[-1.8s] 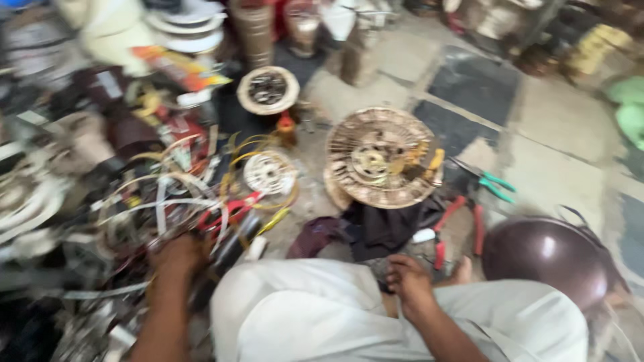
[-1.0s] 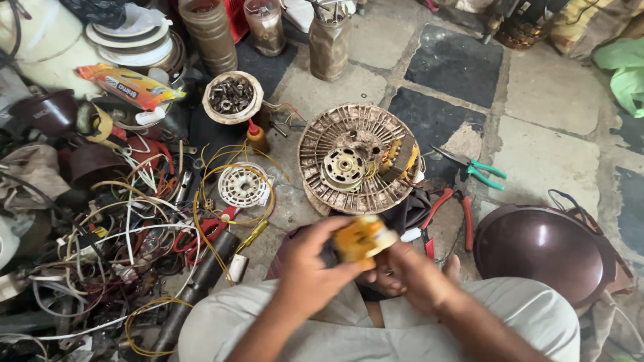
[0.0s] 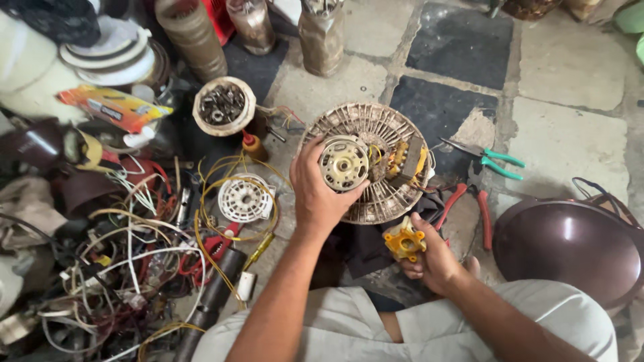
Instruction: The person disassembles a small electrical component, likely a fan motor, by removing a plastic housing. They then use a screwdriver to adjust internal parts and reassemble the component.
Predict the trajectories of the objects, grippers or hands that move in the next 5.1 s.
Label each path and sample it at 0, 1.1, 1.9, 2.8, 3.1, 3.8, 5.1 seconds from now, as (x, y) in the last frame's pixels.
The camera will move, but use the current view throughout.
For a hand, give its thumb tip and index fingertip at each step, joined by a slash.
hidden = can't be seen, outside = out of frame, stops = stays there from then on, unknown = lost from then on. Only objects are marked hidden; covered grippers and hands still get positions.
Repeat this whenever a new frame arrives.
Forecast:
cream and yellow plastic gearbox: (406, 242) (405, 242) (406, 245) (406, 239) (405, 240) (394, 246) (449, 245)
round metal motor with yellow wires: (343, 164) (353, 171) (357, 173) (332, 145) (324, 147) (319, 174) (366, 191)
left hand: (366, 182)/(323, 142) (387, 193)/(323, 149) (385, 194)/(332, 159) (314, 156)/(319, 153) (290, 155)/(304, 151) (280, 163)/(303, 155) (318, 208)/(351, 180)
right hand: (418, 216)/(390, 241) (417, 219)/(397, 244) (418, 220)/(399, 247) (420, 216)/(398, 242) (418, 216)/(395, 240) (415, 241)/(398, 235) (442, 283)/(474, 219)

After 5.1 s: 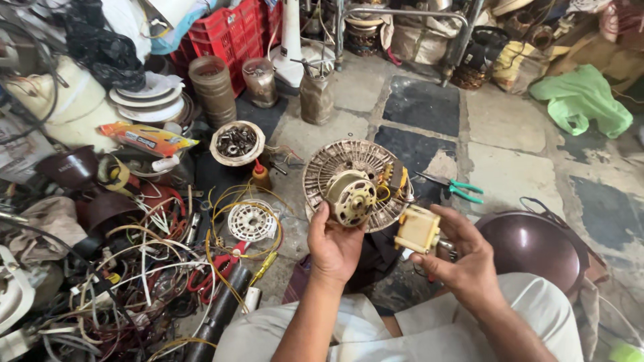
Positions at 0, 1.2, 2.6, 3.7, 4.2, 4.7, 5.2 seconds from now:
cream and yellow plastic gearbox: (418, 230) (356, 240) (387, 226) (400, 237) (370, 249) (380, 237) (390, 233)
round metal motor with yellow wires: (351, 198) (331, 212) (357, 206) (357, 209) (345, 214) (356, 212) (362, 210)
left hand: (318, 203)/(341, 185) (296, 216)/(338, 191) (326, 210)/(351, 195) (328, 215)/(353, 197) (312, 216)/(347, 201) (321, 217)/(352, 200) (340, 223)/(353, 192)
right hand: (415, 259)/(433, 210) (369, 271)/(378, 234) (401, 248)/(406, 208) (423, 226)/(400, 261) (388, 266)/(393, 238) (391, 244)/(403, 233) (401, 252)/(406, 231)

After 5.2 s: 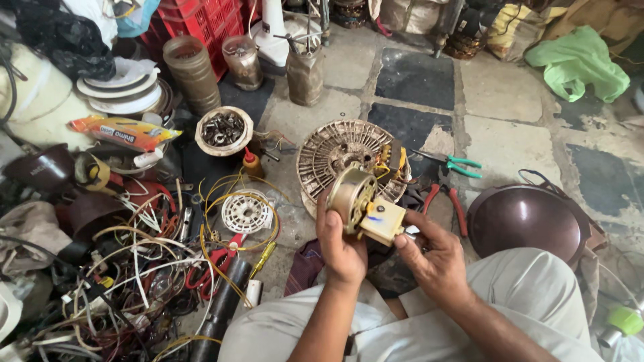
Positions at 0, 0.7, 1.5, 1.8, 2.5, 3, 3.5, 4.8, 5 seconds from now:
cream and yellow plastic gearbox: (382, 220) (379, 220) (378, 222) (380, 224) (380, 226) (370, 225) stops
round metal motor with yellow wires: (351, 199) (350, 213) (347, 214) (348, 216) (345, 219) stops
left hand: (329, 215)/(341, 180) (327, 212)/(349, 169) (324, 213)/(347, 169) (328, 218)/(345, 170) (325, 221)/(342, 171) (322, 218)/(339, 172) (321, 217)/(339, 171) (314, 216)/(343, 174) (312, 216)/(344, 173)
right hand: (395, 240)/(399, 216) (396, 231)/(405, 210) (392, 232)/(403, 213) (396, 235)/(406, 215) (399, 234)/(406, 216) (386, 240)/(399, 214) (386, 233)/(397, 207) (382, 246)/(402, 213) (382, 246)/(400, 215)

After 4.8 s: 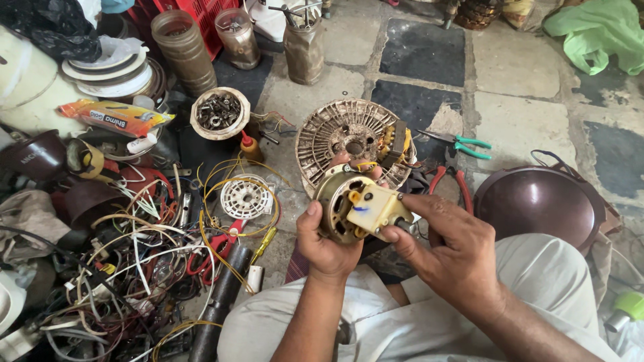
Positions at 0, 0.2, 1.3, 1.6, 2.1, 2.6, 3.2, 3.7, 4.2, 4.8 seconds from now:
cream and yellow plastic gearbox: (375, 210) (375, 210) (359, 213) (355, 210) (374, 208) (376, 207) (382, 205) (374, 206) (487, 187) (494, 185)
left hand: (313, 201)/(346, 156) (311, 201)/(346, 154) (299, 196)/(341, 160) (306, 199)/(344, 159) (311, 194)/(345, 158) (299, 193)/(346, 157) (311, 200)/(344, 158) (303, 190)/(345, 158) (297, 183)/(345, 158) (292, 185)/(335, 159)
right hand: (386, 233)/(408, 198) (386, 233)/(406, 200) (358, 237)/(378, 191) (359, 233)/(370, 183) (391, 230)/(391, 182) (393, 228)/(397, 175) (398, 227)/(405, 190) (385, 229)/(392, 194) (513, 189)/(494, 194) (516, 183)/(503, 193)

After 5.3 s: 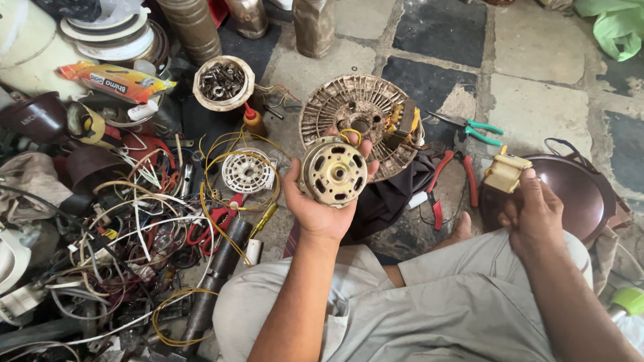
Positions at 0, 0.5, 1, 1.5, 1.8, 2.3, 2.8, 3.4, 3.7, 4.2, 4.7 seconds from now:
cream and yellow plastic gearbox: (506, 172) (505, 174) (501, 173) (501, 174) (501, 174) (501, 175) (420, 197) (413, 185) (409, 185) (414, 182) (415, 200)
round metal motor with yellow wires: (334, 173) (343, 177) (342, 175) (344, 178) (346, 179) (351, 177) (357, 175) (379, 182) (365, 177) (374, 177) (368, 180)
left hand: (293, 159)/(334, 129) (303, 157)/(346, 135) (303, 157)/(344, 136) (304, 158)/(348, 136) (305, 160)/(350, 136) (314, 162)/(351, 136) (321, 167)/(357, 130) (359, 169)/(384, 132) (338, 176)/(357, 134) (350, 168)/(381, 141) (328, 174)/(361, 138)
right hand: (529, 172)/(517, 184) (527, 173)/(512, 181) (525, 172)/(510, 183) (523, 173)/(511, 182) (522, 174)/(510, 181) (522, 175)/(508, 179) (442, 210)/(428, 192) (445, 184)/(426, 195) (440, 181)/(421, 195) (444, 176)/(419, 178) (435, 213)/(432, 195)

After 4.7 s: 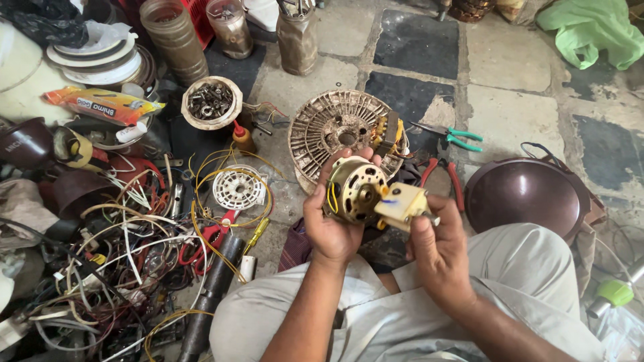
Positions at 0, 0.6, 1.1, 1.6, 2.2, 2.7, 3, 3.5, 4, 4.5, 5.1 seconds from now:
cream and yellow plastic gearbox: (401, 206) (396, 201) (388, 205) (389, 212) (384, 205) (414, 202) (429, 197) (418, 201) (408, 199) (404, 197) (416, 193)
round metal motor with yellow wires: (356, 190) (355, 195) (355, 194) (354, 192) (354, 194) (354, 194) (355, 196) (356, 196) (342, 189) (332, 184) (334, 185)
left hand: (317, 186)/(347, 151) (323, 196)/(348, 155) (324, 196)/(349, 157) (316, 192)/(347, 154) (318, 185)/(353, 153) (314, 187)/(345, 151) (325, 197)/(349, 157) (328, 201)/(348, 158) (305, 188)/(327, 150) (298, 178)/(320, 149) (296, 175)/(329, 147)
right hand: (421, 218)/(417, 201) (412, 207)/(417, 200) (398, 210)/(411, 201) (391, 224)/(414, 208) (383, 229)/(410, 198) (443, 186)/(419, 193) (445, 182)/(411, 194) (438, 192)/(411, 198) (437, 187)/(412, 192) (436, 187)/(414, 195) (448, 190)/(424, 187)

